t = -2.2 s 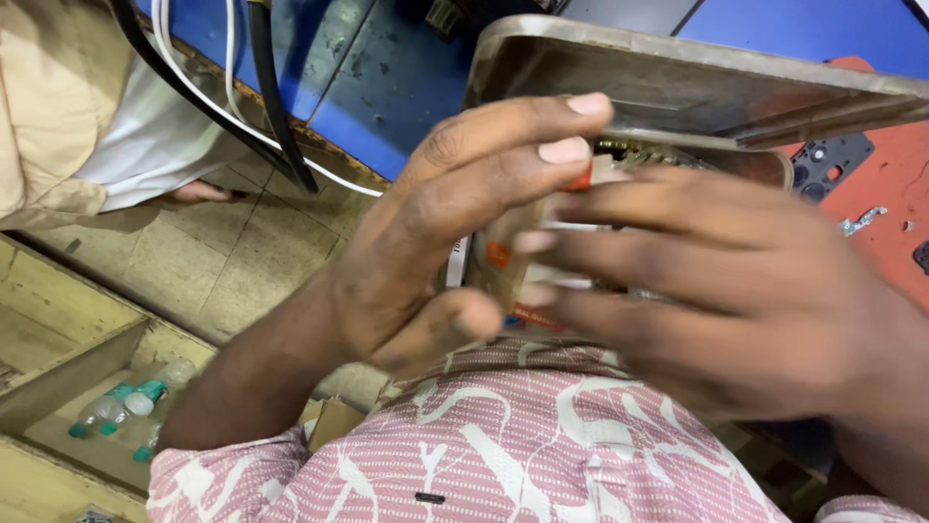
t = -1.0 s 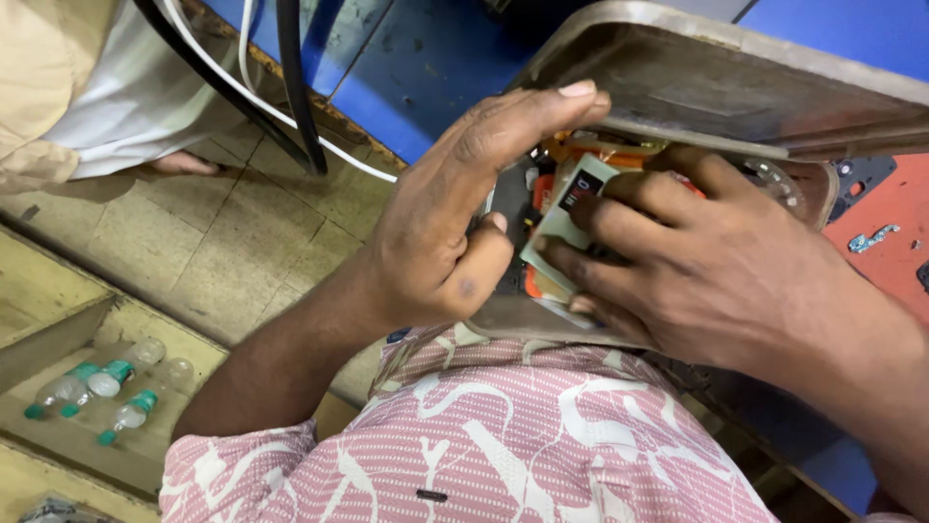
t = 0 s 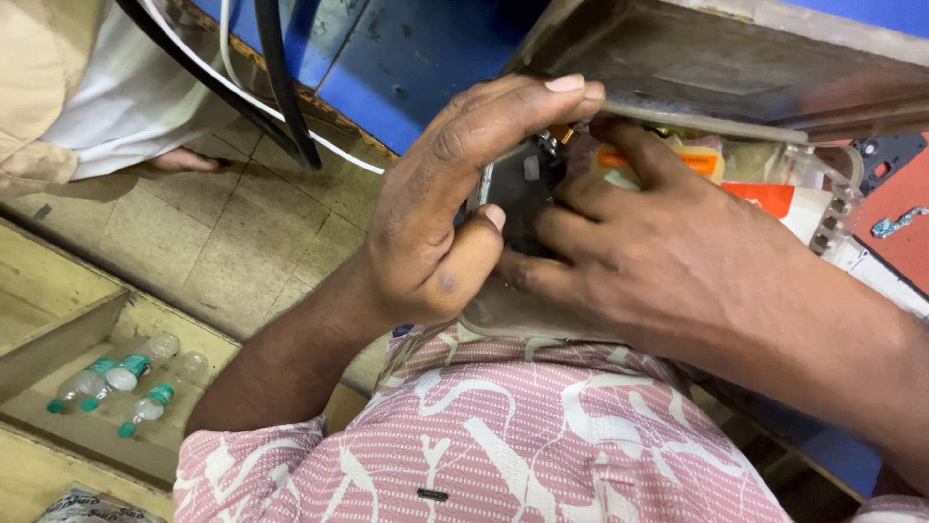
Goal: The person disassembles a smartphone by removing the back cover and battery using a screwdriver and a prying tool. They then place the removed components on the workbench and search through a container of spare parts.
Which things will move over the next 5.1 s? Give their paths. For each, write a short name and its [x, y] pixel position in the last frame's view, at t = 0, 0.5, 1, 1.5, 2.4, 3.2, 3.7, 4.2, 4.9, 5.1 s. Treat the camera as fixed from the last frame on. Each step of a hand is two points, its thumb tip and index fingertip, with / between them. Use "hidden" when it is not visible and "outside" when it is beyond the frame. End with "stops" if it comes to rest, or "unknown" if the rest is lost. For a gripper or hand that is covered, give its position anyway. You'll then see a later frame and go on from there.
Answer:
translucent plastic parts box with hinged lid: [668, 189] [646, 192] [650, 192] [651, 194] [655, 195] [656, 197] [651, 197] [668, 193] stops
white and red Nexsa packet: [762, 215] [787, 221] hidden hidden [877, 228] [730, 260] [659, 276] [729, 247] [666, 220] [658, 221]
tan and orange packet: [682, 163] [690, 172] [730, 182] [747, 180] [725, 175] hidden hidden [667, 228] [528, 170] [521, 158]
left hand: [476, 222]/[549, 110] [476, 234]/[545, 130] [473, 235]/[547, 123] [473, 228]/[542, 129] [481, 233]/[564, 135] [479, 233]/[561, 141] [477, 228]/[568, 132] [538, 236]/[628, 196] [523, 317]/[533, 288] [517, 306]/[521, 288]
right hand: [592, 290]/[527, 258] [622, 296]/[568, 260] [646, 317]/[628, 272] [652, 315]/[634, 270] [649, 298]/[593, 252] [676, 321]/[639, 281] [672, 295]/[660, 255] [750, 325]/[761, 286] [716, 282]/[748, 255] [698, 286]/[762, 227]

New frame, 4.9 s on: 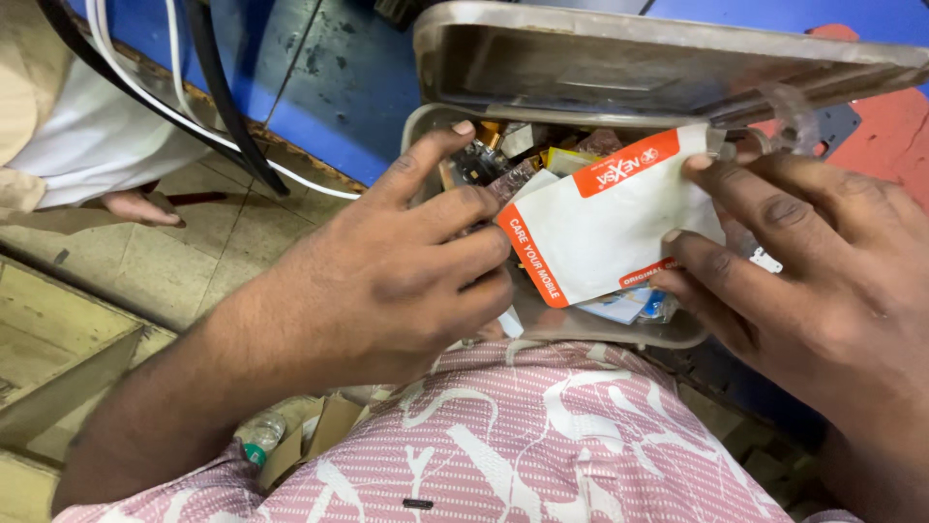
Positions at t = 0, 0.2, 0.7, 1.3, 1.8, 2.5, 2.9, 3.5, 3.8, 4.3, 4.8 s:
translucent plastic parts box with hinged lid: [595, 189] [595, 189] [595, 189] [590, 186] [598, 188] [585, 191] [582, 187] [566, 192] [568, 188] stops
white and red Nexsa packet: [610, 215] [601, 217] [557, 215] [500, 202] [458, 192] [469, 181] [549, 206] [504, 172] [504, 169] [519, 155] [512, 144]
tan and orange packet: [453, 177] [446, 166] hidden hidden [449, 144] [454, 131] [480, 151] stops
clear case with DZX label: hidden hidden [702, 194] [702, 194] [702, 194] [702, 194] [702, 194] [702, 194] [702, 194] [707, 199] [660, 196]
curved orange flex cable: hidden hidden [607, 220] [607, 220] [607, 220] [678, 255] [737, 221] hidden hidden hidden hidden
clear bag with white label: hidden hidden hidden hidden hidden hidden hidden [646, 274] [646, 274] [655, 290] [633, 276]
left hand: [469, 318]/[474, 290] [461, 308]/[462, 290] [538, 346]/[567, 272] [493, 322]/[446, 293] [482, 289]/[491, 263] [519, 333]/[496, 294] [657, 372]/[686, 307] [566, 337]/[500, 293] [534, 299]/[496, 284] [584, 302]/[672, 264] [598, 303]/[591, 271]
right hand: [661, 272]/[687, 243] [644, 278]/[695, 215] [583, 370]/[576, 338] [670, 264]/[673, 265] [668, 286]/[650, 262] [714, 288]/[694, 295] [736, 355]/[713, 325] [695, 341]/[708, 319] [692, 339]/[704, 317] [689, 333]/[707, 310] [692, 329]/[720, 311]

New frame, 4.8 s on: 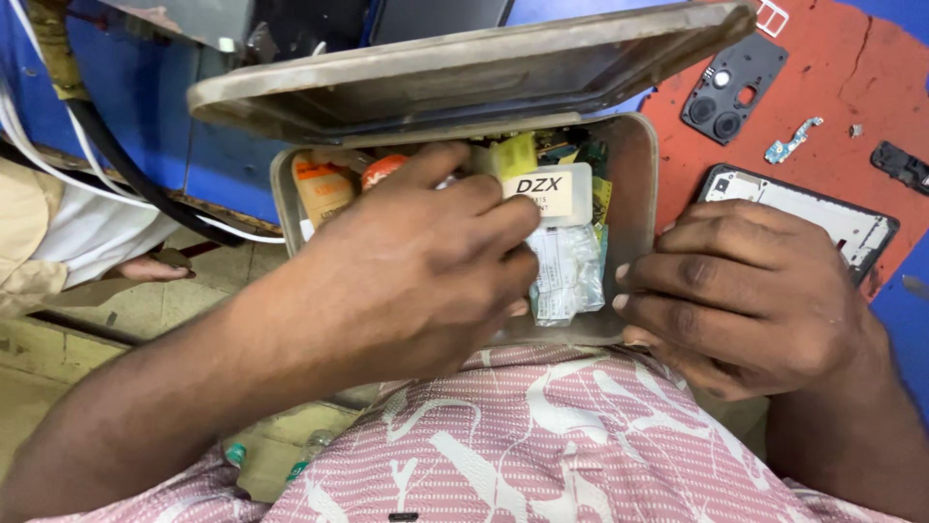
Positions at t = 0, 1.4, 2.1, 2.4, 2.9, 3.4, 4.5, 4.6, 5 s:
white and red Nexsa packet: [386, 174] [379, 178] [411, 192] [392, 194] [388, 195] [378, 188] [383, 187] [382, 188] [391, 193]
yellow strip of connectors: hidden [554, 236] [576, 236] [567, 225] [564, 220] [558, 216] hidden hidden hidden
light blue strip of connectors: hidden [594, 263] [603, 240] [581, 270] [583, 255] [582, 254] [532, 294] [530, 295] hidden
left hand: [506, 315]/[492, 284] [515, 324]/[482, 297] [535, 330]/[577, 293] [513, 319]/[526, 295] [506, 325]/[519, 296] [479, 342]/[474, 316] [479, 335]/[463, 312] [477, 334]/[464, 311] [512, 325]/[548, 280]

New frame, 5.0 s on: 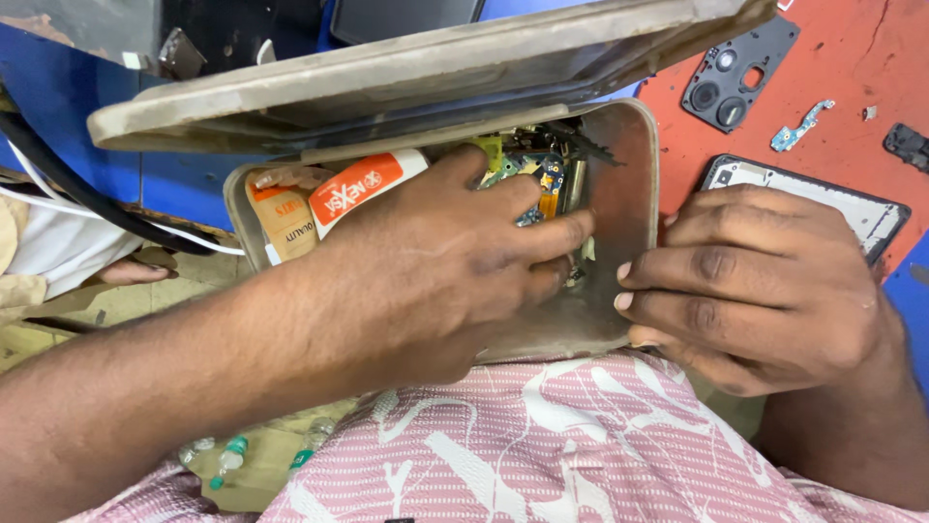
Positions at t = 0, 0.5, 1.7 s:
white and red Nexsa packet: [363, 189] [340, 190] [308, 205]
left hand: [501, 324]/[539, 274] [474, 328]/[456, 305] [450, 354]/[431, 335]

